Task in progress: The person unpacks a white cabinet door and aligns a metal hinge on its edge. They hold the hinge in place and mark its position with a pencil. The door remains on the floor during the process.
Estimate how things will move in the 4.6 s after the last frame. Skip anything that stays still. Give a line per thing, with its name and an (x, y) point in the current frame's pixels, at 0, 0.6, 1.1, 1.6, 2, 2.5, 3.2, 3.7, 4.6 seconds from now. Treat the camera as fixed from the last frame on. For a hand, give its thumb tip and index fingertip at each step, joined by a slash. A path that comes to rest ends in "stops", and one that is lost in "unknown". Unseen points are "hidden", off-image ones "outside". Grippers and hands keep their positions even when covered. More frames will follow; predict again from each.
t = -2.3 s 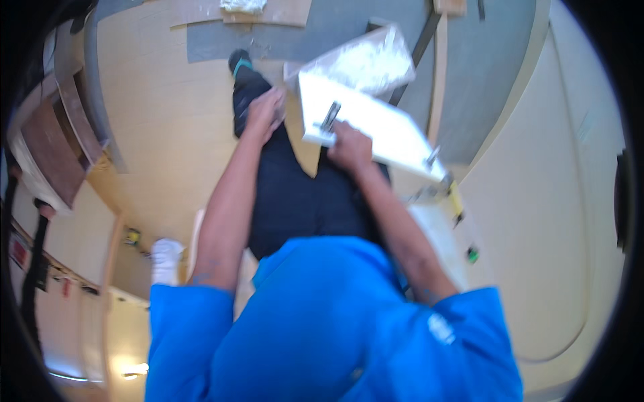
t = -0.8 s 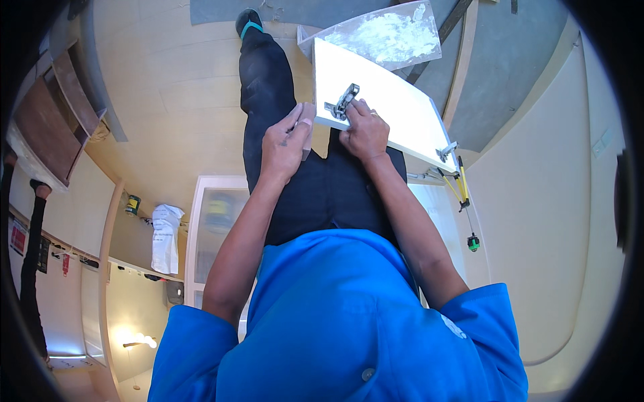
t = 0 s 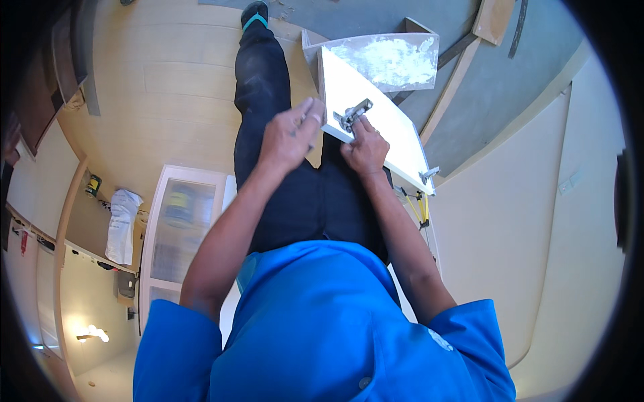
small wooden hand plane: (315, 121) (312, 62) (313, 134) (313, 66) (318, 131) (313, 72) (316, 82) (316, 126) (311, 136)
left hand: (317, 111)/(305, 99) (314, 53)/(310, 56) (312, 127)/(303, 112) (317, 57)/(313, 58) (316, 124)/(308, 109) (315, 62)/(310, 68) (318, 74)/(309, 69) (321, 114)/(313, 105) (313, 131)/(305, 113)
right hand: (352, 142)/(353, 123) (347, 146)/(348, 126) (346, 145)/(348, 123) (345, 146)/(348, 126) (352, 146)/(353, 127) (349, 147)/(351, 130) (345, 152)/(348, 132) (345, 148)/(348, 129) (339, 145)/(342, 122)

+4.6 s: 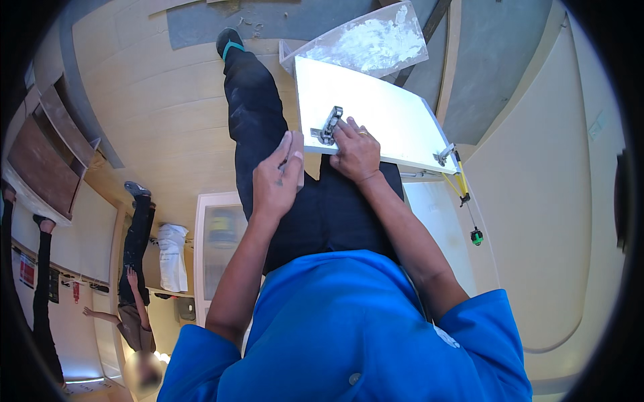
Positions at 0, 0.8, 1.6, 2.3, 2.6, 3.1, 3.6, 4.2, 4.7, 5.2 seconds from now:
white cabinet door with hinges: (370, 113) (370, 114) (363, 104) (369, 61) (362, 74) (376, 120) stops
small wooden hand plane: (298, 157) (284, 152) (256, 89) (278, 108) (286, 114) (288, 152) (293, 150) (291, 155) (277, 122) (293, 127)
left hand: (296, 152)/(287, 134) (280, 145)/(274, 128) (247, 74)/(255, 76) (269, 99)/(280, 107) (280, 104)/(284, 96) (286, 143)/(280, 130) (291, 137)/(286, 127) (291, 148)/(283, 135) (278, 104)/(283, 106) (294, 115)/(296, 118)
right hand: (338, 151)/(334, 127) (340, 150)/(336, 129) (356, 131)/(358, 118) (369, 40)/(371, 27) (358, 73)/(365, 57) (331, 134)/(331, 116) (332, 139)/(328, 121) stops

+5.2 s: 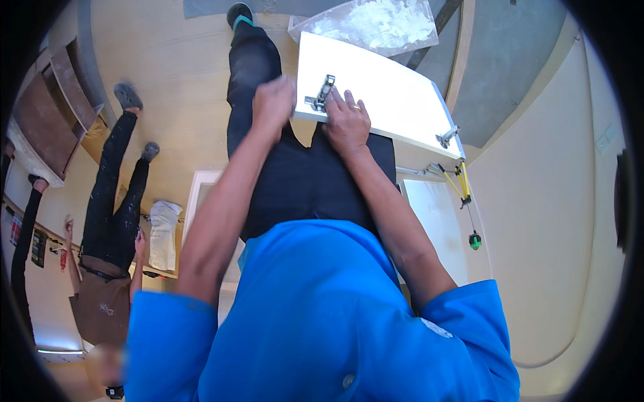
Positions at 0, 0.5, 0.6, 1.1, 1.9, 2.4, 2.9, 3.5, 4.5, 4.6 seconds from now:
white cabinet door with hinges: (374, 92) (373, 91) (372, 92) (373, 91) (372, 91) (371, 91) (372, 47) (374, 61) (369, 90) (370, 91)
small wooden hand plane: (290, 95) (291, 119) (294, 113) (282, 82) (285, 76) (293, 85) (269, 71) (281, 78) (293, 75) (290, 67)
left hand: (291, 82)/(294, 87) (285, 106)/(283, 94) (288, 107)/(280, 94) (279, 70)/(279, 65) (283, 66)/(287, 63) (291, 74)/(298, 82) (262, 59)/(268, 55) (275, 66)/(280, 54) (291, 61)/(296, 65) (290, 55)/(294, 62)
right hand: (326, 112)/(329, 92) (335, 116)/(335, 92) (333, 116)/(334, 92) (338, 118)/(336, 93) (339, 117)/(335, 95) (336, 120)/(333, 94) (362, 44)/(362, 28) (352, 49)/(355, 31) (332, 124)/(329, 96) (331, 127)/(329, 100)

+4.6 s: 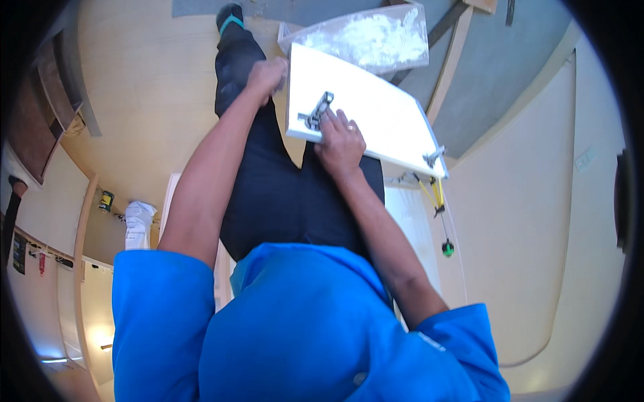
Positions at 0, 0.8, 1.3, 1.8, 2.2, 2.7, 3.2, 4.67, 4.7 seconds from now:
small wooden hand plane: (282, 74) (288, 88) (289, 140) (274, 85) (290, 131) (274, 86) (290, 80) (286, 131) (287, 129)
left hand: (284, 63)/(287, 70) (287, 77)/(285, 73) (285, 131)/(277, 111) (272, 70)/(270, 67) (285, 120)/(280, 106) (277, 74)/(278, 68) (293, 65)/(286, 61) (283, 123)/(281, 112) (284, 121)/(284, 114)

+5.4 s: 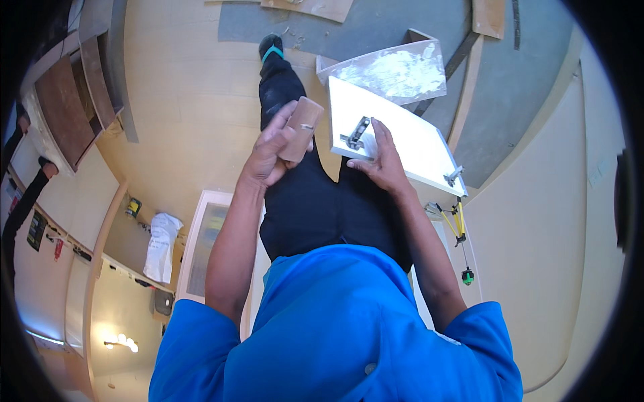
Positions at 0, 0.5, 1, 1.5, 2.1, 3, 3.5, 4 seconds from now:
white cabinet door with hinges: (392, 135) (409, 179) stops
small wooden hand plane: (301, 130) (331, 116) (339, 89) (344, 135) (343, 122) (321, 82) (344, 78) (353, 81)
left hand: (290, 130)/(299, 106) (333, 136)/(332, 77) (335, 111)/(319, 50) (335, 156)/(350, 89) (332, 142)/(356, 72) (296, 69)/(324, 80) (313, 65)/(354, 79) (314, 71)/(353, 78)
right hand: (351, 159)/(372, 121) (337, 135)/(333, 111) (364, 45)/(366, 33) (347, 152)/(342, 137) (354, 140)/(348, 123) (364, 66)/(341, 92) (362, 48)/(352, 49) (342, 79)/(356, 39)

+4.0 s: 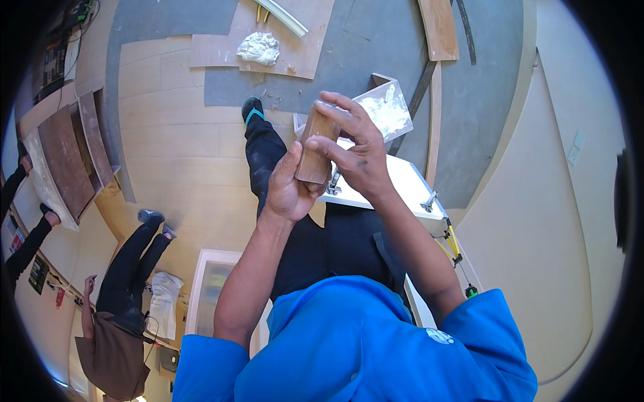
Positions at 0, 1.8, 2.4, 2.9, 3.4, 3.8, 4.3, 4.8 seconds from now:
small wooden hand plane: (319, 144) (318, 164) (323, 156) (344, 147) (343, 134) (351, 129) (368, 130) (360, 118)
left hand: (289, 140)/(321, 139) (324, 178)/(318, 159) (326, 175)/(322, 156) (345, 165)/(346, 145) (351, 149)/(345, 132) (310, 134)/(306, 128) (275, 116)/(271, 113) (325, 90)/(325, 96)
right hand: (310, 144)/(316, 109) (337, 149)/(320, 139) (341, 141)/(320, 134) (366, 135)/(343, 126) (355, 118)/(346, 116) (360, 108)/(352, 114) (375, 110)/(368, 118) (375, 105)/(366, 107)

